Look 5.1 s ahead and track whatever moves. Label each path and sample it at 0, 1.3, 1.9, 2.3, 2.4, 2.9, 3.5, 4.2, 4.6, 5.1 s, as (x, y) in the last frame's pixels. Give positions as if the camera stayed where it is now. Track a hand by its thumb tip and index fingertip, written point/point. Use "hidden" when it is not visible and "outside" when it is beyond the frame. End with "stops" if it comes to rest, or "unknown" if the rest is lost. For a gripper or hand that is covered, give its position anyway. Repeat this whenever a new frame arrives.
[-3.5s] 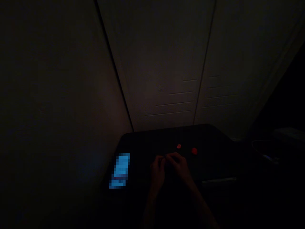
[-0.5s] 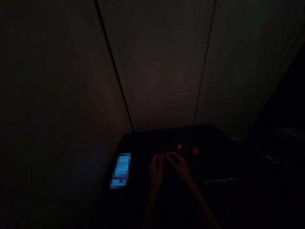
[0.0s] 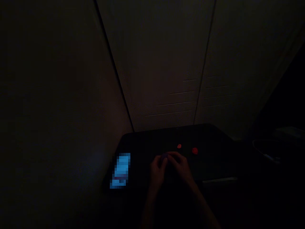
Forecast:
small purple clay piece: (166, 156) (166, 161) (167, 160) (167, 162) (167, 161) (167, 162) (166, 157) (165, 161) (166, 161) (165, 156)

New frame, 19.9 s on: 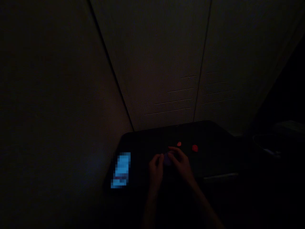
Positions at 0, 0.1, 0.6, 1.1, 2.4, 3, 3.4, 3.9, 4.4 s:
left hand: (163, 154)/(165, 159) (163, 154)/(165, 159) (164, 155)/(164, 158) (162, 154)/(164, 156) (167, 156)/(171, 163) (164, 154)/(168, 162) (161, 153)/(166, 160) (164, 154)/(168, 164) (164, 155)/(168, 163)
right hand: (169, 153)/(167, 149) (169, 153)/(168, 150) (165, 156)/(164, 152) (166, 154)/(164, 153) (167, 153)/(169, 163) stops

